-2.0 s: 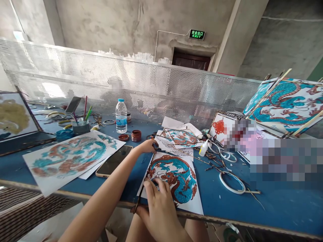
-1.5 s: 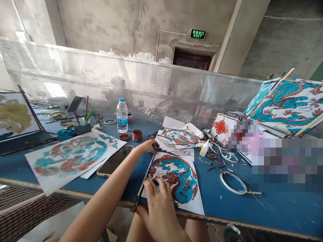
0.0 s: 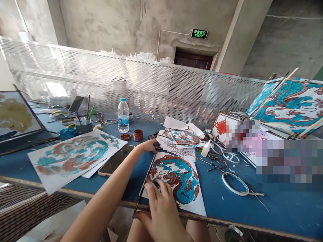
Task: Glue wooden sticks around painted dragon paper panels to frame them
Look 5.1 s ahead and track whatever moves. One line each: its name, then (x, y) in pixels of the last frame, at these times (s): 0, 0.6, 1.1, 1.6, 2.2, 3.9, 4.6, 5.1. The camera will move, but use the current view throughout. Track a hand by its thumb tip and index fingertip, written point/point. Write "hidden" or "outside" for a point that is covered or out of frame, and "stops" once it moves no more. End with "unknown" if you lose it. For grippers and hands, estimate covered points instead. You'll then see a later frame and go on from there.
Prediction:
dark wooden stick: (144, 184) (145, 180) (146, 181) (145, 182) (146, 182) (144, 177) stops
left hand: (156, 153)/(160, 146) (155, 152)/(160, 146) (155, 152)/(160, 146) (156, 154)/(160, 146) (156, 153)/(159, 146) (161, 143)/(159, 143) (161, 144)/(159, 143) (156, 141)/(156, 139)
right hand: (136, 215)/(143, 187) (163, 161)/(156, 153) (160, 166)/(151, 158) (158, 177)/(148, 168) (156, 191)/(144, 185) unknown

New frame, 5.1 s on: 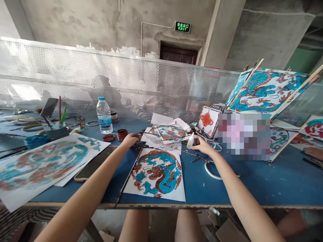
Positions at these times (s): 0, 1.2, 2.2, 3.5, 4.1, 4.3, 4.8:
white glue bottle with yellow label: (191, 141) (180, 167) (177, 171) (178, 174) stops
right hand: (192, 148)/(192, 140) (182, 165)/(176, 163) (176, 167)/(176, 165) (176, 177)/(177, 171) (175, 177)/(180, 173) stops

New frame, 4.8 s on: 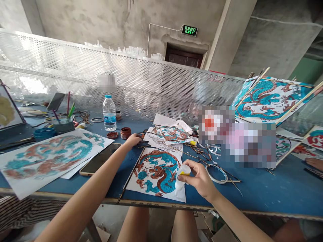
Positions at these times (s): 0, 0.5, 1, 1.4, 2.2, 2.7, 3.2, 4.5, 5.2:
white glue bottle with yellow label: (182, 175) (183, 172) (182, 157) (180, 145) (178, 145) (180, 168) (180, 155) (180, 157) (179, 161)
right hand: (177, 177)/(182, 175) (177, 172)/(182, 171) (178, 155)/(182, 155) (176, 144)/(180, 145) (174, 144)/(178, 145) (174, 167)/(179, 166) (176, 153)/(181, 154) (176, 156)/(180, 157) (175, 160)/(179, 161)

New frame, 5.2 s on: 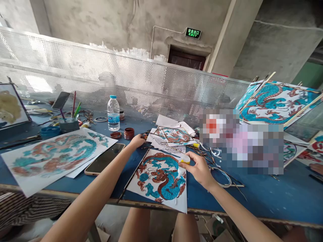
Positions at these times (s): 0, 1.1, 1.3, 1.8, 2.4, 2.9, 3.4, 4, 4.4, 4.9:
white glue bottle with yellow label: (183, 163) (183, 158) (184, 162) (182, 175) (180, 190) (181, 183) (185, 173) (185, 171) (185, 164) (184, 146)
right hand: (179, 162)/(183, 163) (179, 156)/(183, 157) (180, 160)/(183, 161) (176, 175)/(181, 174) (174, 191)/(180, 189) (175, 184)/(180, 183) (180, 174)/(185, 174) (180, 171)/(185, 171) (181, 163)/(184, 163) (180, 146)/(183, 146)

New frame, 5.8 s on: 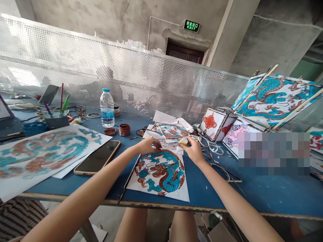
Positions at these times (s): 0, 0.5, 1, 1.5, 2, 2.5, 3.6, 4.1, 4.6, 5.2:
teal and brown dragon paper panel: (160, 173) (160, 173) (160, 173) (159, 173) (159, 172) (158, 170) (159, 174) (152, 163) stops
white glue bottle with yellow label: (183, 143) (183, 147) (182, 166) (183, 176) (188, 147) (202, 138) (193, 143) stops
dark wooden stick: (130, 176) (130, 176) (130, 176) (130, 176) (130, 176) (130, 176) (130, 180) (127, 171) stops
left hand: (156, 152)/(162, 149) (156, 151)/(162, 147) (156, 151)/(161, 147) (157, 151)/(161, 147) (155, 150)/(161, 147) (151, 143)/(156, 140) (155, 147)/(160, 143) (143, 141)/(147, 139) (139, 140)/(144, 137) (140, 140)/(144, 140)
right hand: (180, 143)/(182, 142) (178, 149)/(181, 149) (179, 171)/(180, 164) (182, 185)/(178, 172) (186, 145)/(186, 145) (203, 136)/(204, 135) (192, 148)/(198, 134) (195, 156)/(195, 151) (193, 155)/(195, 152) (195, 165)/(193, 159)

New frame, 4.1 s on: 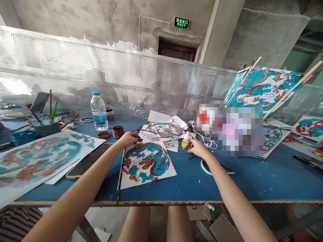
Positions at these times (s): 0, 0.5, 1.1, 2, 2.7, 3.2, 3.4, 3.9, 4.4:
thin wooden stick: (190, 153) (190, 152) (187, 157) (166, 157) (163, 161) (163, 162) (163, 162) (162, 161) (161, 159)
left hand: (136, 142)/(140, 140) (132, 141)/(137, 138) (134, 141)/(138, 141) (148, 147)/(159, 146) (149, 150)/(160, 148) (150, 150)/(160, 147) (150, 150)/(160, 147) stops
right hand: (189, 152)/(189, 148) (186, 152)/(188, 148) (187, 161)/(186, 156) (175, 178)/(168, 170) (170, 179)/(164, 173) (168, 179)/(164, 174) (168, 176)/(164, 173) (166, 174)/(164, 172) (166, 172)/(163, 168)

